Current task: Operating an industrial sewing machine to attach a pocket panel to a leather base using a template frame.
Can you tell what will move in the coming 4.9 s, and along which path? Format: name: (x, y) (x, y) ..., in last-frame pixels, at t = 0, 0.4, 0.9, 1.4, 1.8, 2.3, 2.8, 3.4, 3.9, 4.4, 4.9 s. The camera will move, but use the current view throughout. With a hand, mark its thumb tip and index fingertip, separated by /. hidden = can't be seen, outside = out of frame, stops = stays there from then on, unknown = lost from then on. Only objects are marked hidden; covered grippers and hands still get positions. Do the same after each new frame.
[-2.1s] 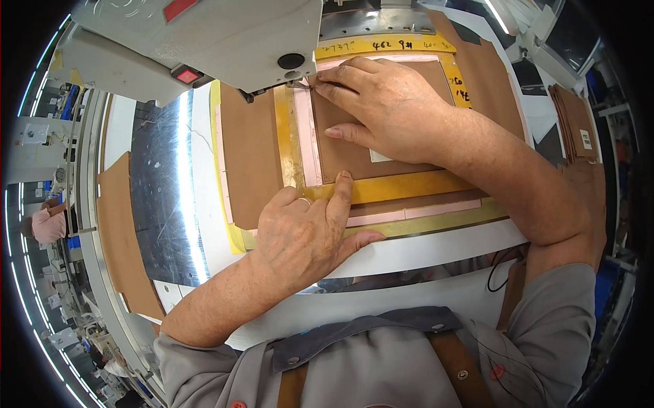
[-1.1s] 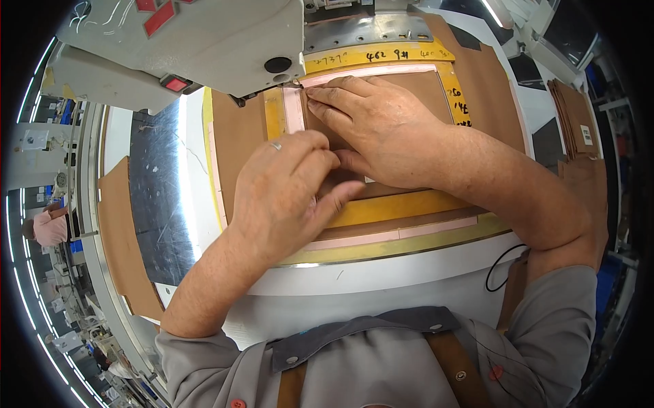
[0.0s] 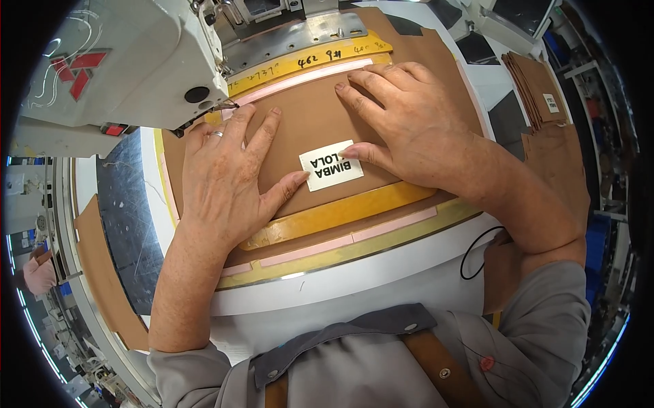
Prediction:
brown panel with labelled pocket: (315, 133) (314, 132) (314, 133) (320, 131) (321, 135) (318, 135) (317, 131) (311, 139) (289, 144) (273, 149) (269, 147)
yellow template frame: (315, 133) (314, 130) (314, 131) (320, 131) (321, 133) (318, 132) (317, 131) (311, 139) (289, 144) (273, 149) (269, 147)
left hand: (295, 173)/(270, 112) (298, 174)/(270, 111) (297, 176)/(270, 111) (296, 175)/(272, 112) (287, 172)/(259, 117) (269, 171)/(250, 113) (268, 169)/(258, 116) (276, 168)/(262, 118) (252, 172)/(239, 127) (233, 177)/(221, 134) (227, 177)/(215, 135)
right hand: (345, 154)/(350, 90) (347, 156)/(370, 85) (352, 157)/(375, 84) (391, 97)/(392, 70) (297, 162)/(278, 126) (294, 163)/(281, 115) (333, 155)/(333, 92) (343, 154)/(343, 90) (322, 159)/(324, 95) (305, 165)/(307, 99) (307, 163)/(309, 97)

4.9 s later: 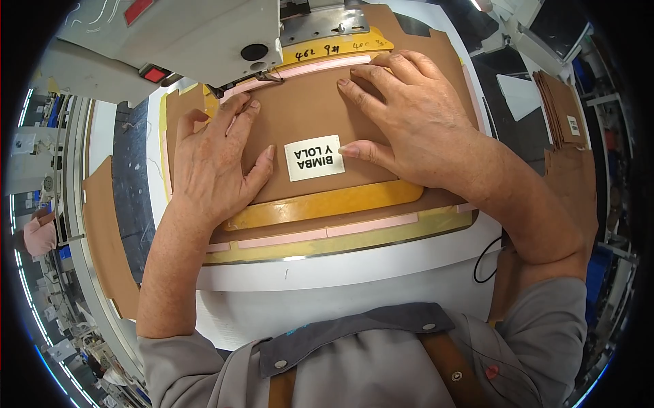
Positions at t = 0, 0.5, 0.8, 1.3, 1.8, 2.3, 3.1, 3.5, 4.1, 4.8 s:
brown panel with labelled pocket: (307, 124) (283, 130) (280, 132) (271, 134) (272, 136) (267, 143) (260, 145) (256, 143) (246, 125) (241, 100)
yellow template frame: (307, 124) (280, 130) (277, 132) (266, 135) (267, 137) (263, 142) (255, 145) (251, 143) (241, 125) (234, 100)
left hand: (257, 149)/(251, 105) (235, 155)/(227, 115) (234, 154)/(222, 116) (231, 152)/(215, 117) (291, 138)/(285, 89) (308, 144)/(312, 92) (307, 147)/(306, 95) (303, 150)/(302, 100) (297, 152)/(301, 108) (292, 159)/(296, 107)
right hand: (343, 145)/(352, 82) (327, 150)/(338, 89) (327, 154)/(344, 95) (316, 155)/(337, 101) (323, 157)/(331, 99) (343, 147)/(341, 103) (342, 206)/(355, 182) (350, 215)/(346, 185) (336, 200)/(328, 160) (323, 172)/(319, 129)

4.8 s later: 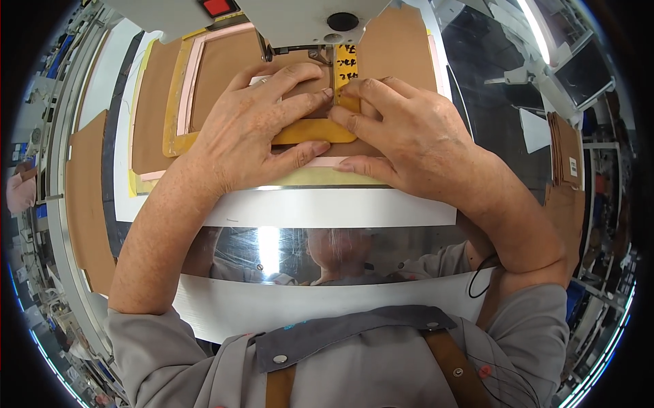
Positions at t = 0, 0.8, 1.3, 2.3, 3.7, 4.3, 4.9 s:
brown panel with labelled pocket: (268, 71) (274, 51) (252, 35) (272, 36) (411, 46) (365, 282) (362, 264)
yellow template frame: (262, 69) (267, 54) (260, 42) (269, 38) (367, 46) stops
left hand: (308, 146)/(323, 93) (303, 110)/(314, 75) (307, 91)/(301, 62) (199, 147)/(187, 120) (262, 86)/(258, 83) (207, 294)/(197, 282) (211, 265)/(192, 259)
right hand: (341, 166)/(345, 120) (357, 123)/(354, 75) (358, 99)/(352, 53) (367, 105)/(366, 56) (483, 106)/(487, 106) (466, 290)/(480, 277) (468, 238)/(485, 224)

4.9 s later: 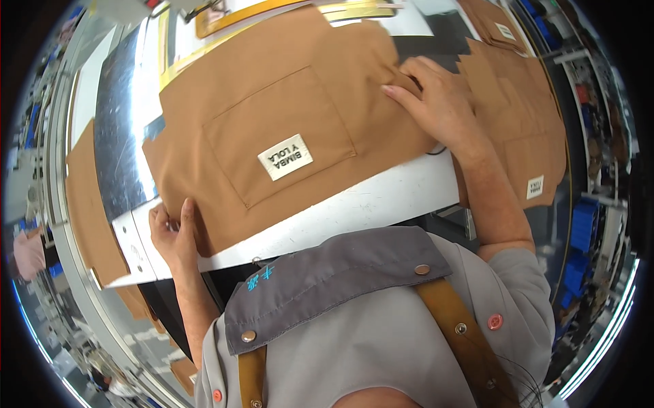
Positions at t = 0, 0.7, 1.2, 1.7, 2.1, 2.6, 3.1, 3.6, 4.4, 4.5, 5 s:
brown panel with labelled pocket: (281, 131) (501, 126) (518, 112) stops
thin white strip: hidden hidden hidden hidden outside outside (415, 4) (417, 4) (266, 54) (259, 54) (266, 17)
left hand: (183, 203)/(170, 208) (422, 201)/(422, 132) (276, 158)/(274, 128) (108, 223)/(106, 222) (114, 188)/(109, 182) (202, 114)/(189, 91) (199, 112)/(187, 91) (199, 108)/(188, 91) (261, 55)/(267, 52) (250, 55)/(255, 49) (260, 76)/(243, 38)
right hand: (382, 88)/(399, 75) (585, 134)/(586, 124) (470, 105)/(470, 83) (290, 134)/(266, 107) (325, 68)/(323, 55) outside outside outside (290, 42)/(285, 23) (293, 52)/(294, 44) (312, 21)/(325, 18)

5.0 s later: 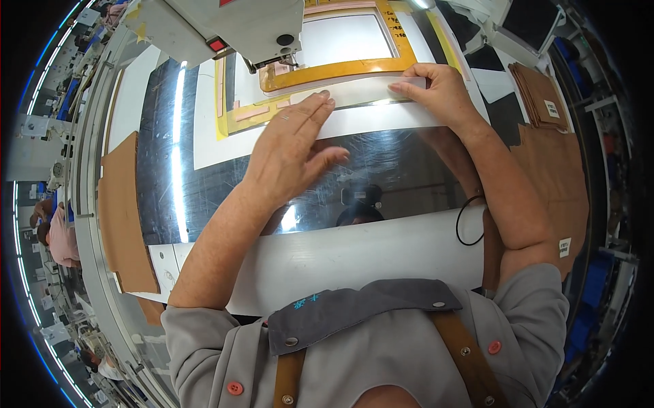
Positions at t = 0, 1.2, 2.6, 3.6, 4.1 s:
thin white strip: (360, 93) (358, 78) (349, 82) hidden hidden
left hand: (338, 146)/(325, 99) (354, 145)/(308, 86) (349, 133)/(299, 82) (143, 217)/(139, 219) (122, 218)/(121, 222)
right hand: (390, 91)/(401, 87) (408, 80)/(417, 81) (416, 63)/(419, 58) (434, 39)/(433, 32) (429, 38)/(431, 37)

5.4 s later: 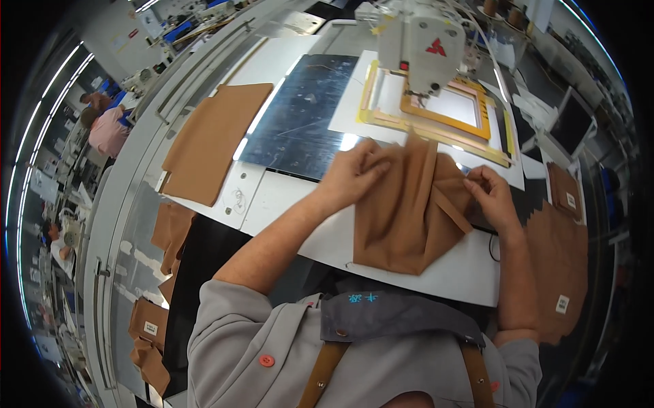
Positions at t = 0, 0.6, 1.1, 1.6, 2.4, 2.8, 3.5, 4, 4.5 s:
plain brown panel: (409, 209) (440, 235) (437, 224) (445, 177) (444, 143) (444, 121) (434, 113) (430, 112) (428, 126)
left hand: (381, 166)/(372, 158) (362, 159)/(358, 151) (385, 157)/(375, 151) (380, 124)/(371, 124) (373, 93)/(371, 89) (359, 85)/(358, 79) (400, 117)/(381, 98) (388, 99)/(384, 90) (365, 94)/(368, 89)
right hand: (467, 183)/(469, 176) (520, 183)/(516, 181) (481, 193)/(491, 195) (490, 158)/(493, 151) (490, 126)/(492, 125) (481, 87)/(488, 84) (497, 152)/(504, 136) (498, 151)/(505, 136) (498, 148)/(502, 130)

